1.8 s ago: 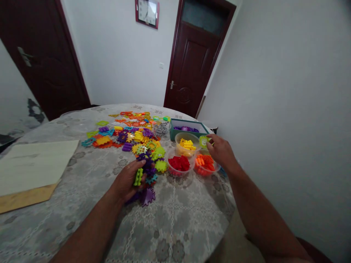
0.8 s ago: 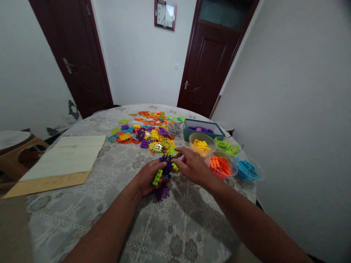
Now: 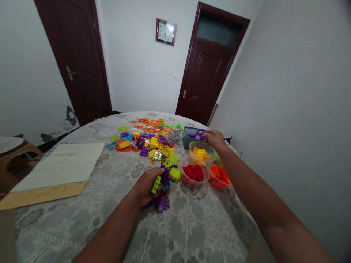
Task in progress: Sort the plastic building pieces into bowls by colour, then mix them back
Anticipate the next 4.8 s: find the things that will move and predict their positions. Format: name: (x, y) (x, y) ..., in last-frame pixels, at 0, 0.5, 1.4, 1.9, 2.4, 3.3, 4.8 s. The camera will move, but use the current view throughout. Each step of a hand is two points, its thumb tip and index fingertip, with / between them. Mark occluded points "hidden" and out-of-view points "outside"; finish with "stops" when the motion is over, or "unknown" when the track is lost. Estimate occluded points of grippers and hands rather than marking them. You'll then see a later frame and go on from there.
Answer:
lime green ridged piece: (156, 185) (157, 185) (152, 183) (152, 182) (152, 185) (159, 174) (224, 152)
small purple toothed piece: (165, 173) (166, 175) (191, 138) hidden hidden hidden hidden
left hand: (166, 170)/(168, 172) (167, 169)/(167, 175) (163, 170)/(169, 169) (162, 167)/(168, 165) (163, 169)/(170, 166) (159, 173)/(161, 163) (167, 171)/(166, 160)
right hand: (204, 135)/(202, 134) (169, 171)/(166, 165) (195, 137)/(197, 138) (175, 173)/(171, 167) (170, 173)/(167, 173) (170, 173)/(168, 165) (231, 155)/(227, 152)

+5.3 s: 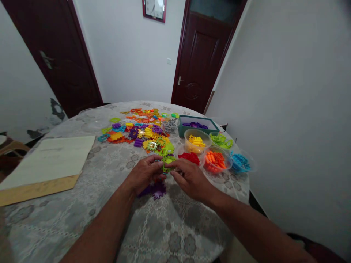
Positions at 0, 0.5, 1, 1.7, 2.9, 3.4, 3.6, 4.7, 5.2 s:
lime green toothed piece: (167, 167) (221, 135) hidden hidden hidden hidden hidden hidden hidden
flat purple square tile: (159, 191) (159, 191) (159, 191) (154, 185) (151, 181) hidden hidden hidden hidden
handful of mixed building pieces: hidden hidden hidden hidden (154, 170) (147, 172) (145, 167) (152, 163) (151, 162)
lime green square tile: (170, 162) (170, 162) (170, 162) (170, 162) hidden hidden hidden hidden (153, 165)
left hand: (166, 163)/(162, 160) (157, 153)/(153, 156) (146, 150)/(143, 152) (151, 196)/(147, 165) (158, 188)/(149, 165) (150, 180)/(147, 161) (149, 174)/(145, 157) (149, 152)/(151, 154) (148, 153)/(146, 149)
right hand: (173, 173)/(166, 168) (223, 139)/(220, 131) (223, 141)/(219, 139) (160, 189)/(157, 186) (153, 149)/(160, 149) (152, 164)/(152, 166) (155, 161)/(152, 166) (155, 155)/(151, 156) (159, 155)/(156, 149)

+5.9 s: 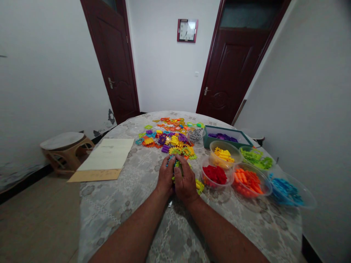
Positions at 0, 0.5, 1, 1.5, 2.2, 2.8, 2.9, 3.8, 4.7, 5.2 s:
handful of mixed building pieces: (175, 167) (169, 165) (165, 163) (164, 162) (164, 164) (165, 162) (165, 162) (167, 163) stops
lime green square tile: (175, 181) (171, 190) (171, 190) (171, 190) (169, 195) (198, 186) (231, 166) (247, 154) hidden hidden
lime green toothed frame piece: hidden (184, 162) (186, 165) stops
purple ridged piece: hidden hidden hidden hidden hidden hidden hidden hidden (171, 172) (202, 144)
left hand: (175, 157)/(175, 156) (165, 152)/(164, 154) (161, 149)/(162, 155) (160, 149)/(161, 154) (160, 149)/(162, 155) (163, 149)/(163, 152) (163, 150)/(164, 152) (165, 150)/(166, 153) (165, 150)/(167, 156) unknown
right hand: (177, 168)/(176, 156) (190, 159)/(183, 156) (188, 159)/(183, 156) (182, 171)/(181, 164) (174, 196)/(167, 184) (198, 190)/(198, 189) (234, 166)/(232, 165) (250, 154)/(246, 152) (170, 176)/(171, 174) unknown

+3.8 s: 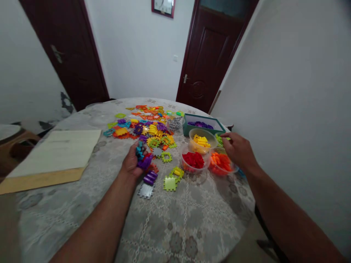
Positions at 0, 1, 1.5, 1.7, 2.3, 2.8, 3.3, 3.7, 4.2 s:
purple ridged piece: hidden (148, 165) (180, 133) (190, 124) hidden hidden hidden hidden hidden
grey toothed piece: hidden hidden hidden hidden (153, 153) (153, 150) (168, 138) (169, 125) hidden
right hand: (223, 140)/(219, 138) (146, 170)/(147, 167) unknown

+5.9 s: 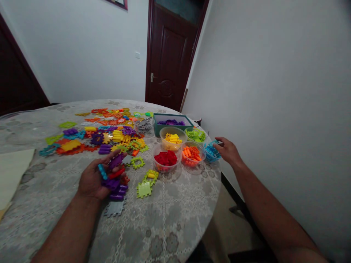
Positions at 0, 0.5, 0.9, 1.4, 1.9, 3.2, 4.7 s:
handful of mixed building pieces: (111, 172) (111, 173) (113, 174) (114, 174) (113, 176) (112, 179) (112, 179)
left hand: (110, 160)/(117, 149) (109, 161)/(118, 150) (109, 161)/(120, 152) (110, 160)/(123, 151) (112, 161)/(123, 151) (108, 155)/(121, 153) (96, 158)/(114, 155)
right hand: (215, 144)/(215, 139) (213, 147)/(209, 144) (210, 149)/(207, 146) (177, 156)/(171, 151) (125, 171)/(114, 170) (116, 171)/(101, 176) (134, 193)/(124, 183)

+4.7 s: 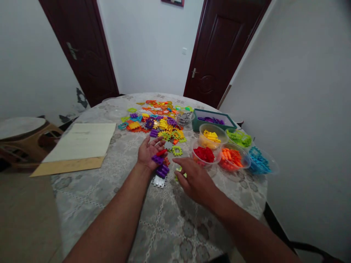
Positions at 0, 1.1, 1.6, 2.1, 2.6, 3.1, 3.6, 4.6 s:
silver square tile: (159, 181) (159, 181) (159, 181) (159, 181) (159, 181) (162, 173) (166, 166) hidden
purple ridged piece: (162, 171) (162, 171) (162, 171) (162, 171) (162, 171) (164, 172) (172, 168) (174, 166)
purple ridged piece: (157, 159) (213, 119) hidden hidden hidden hidden hidden hidden
small red piece: (161, 153) (163, 148) (184, 144) (207, 140) hidden hidden hidden hidden
left hand: (151, 137)/(162, 137) (156, 138)/(162, 138) (160, 137)/(169, 136) (153, 137)/(159, 135) (155, 135)/(156, 134) (170, 195)/(171, 161) (176, 176)/(175, 156) (180, 173)/(185, 153)
right hand: (177, 173)/(170, 162) (210, 119)/(209, 114) (167, 154)/(164, 151) (208, 143)/(206, 141) (190, 167)/(182, 163) (181, 179)/(182, 164) (182, 174)/(180, 163) (181, 175)/(177, 167)

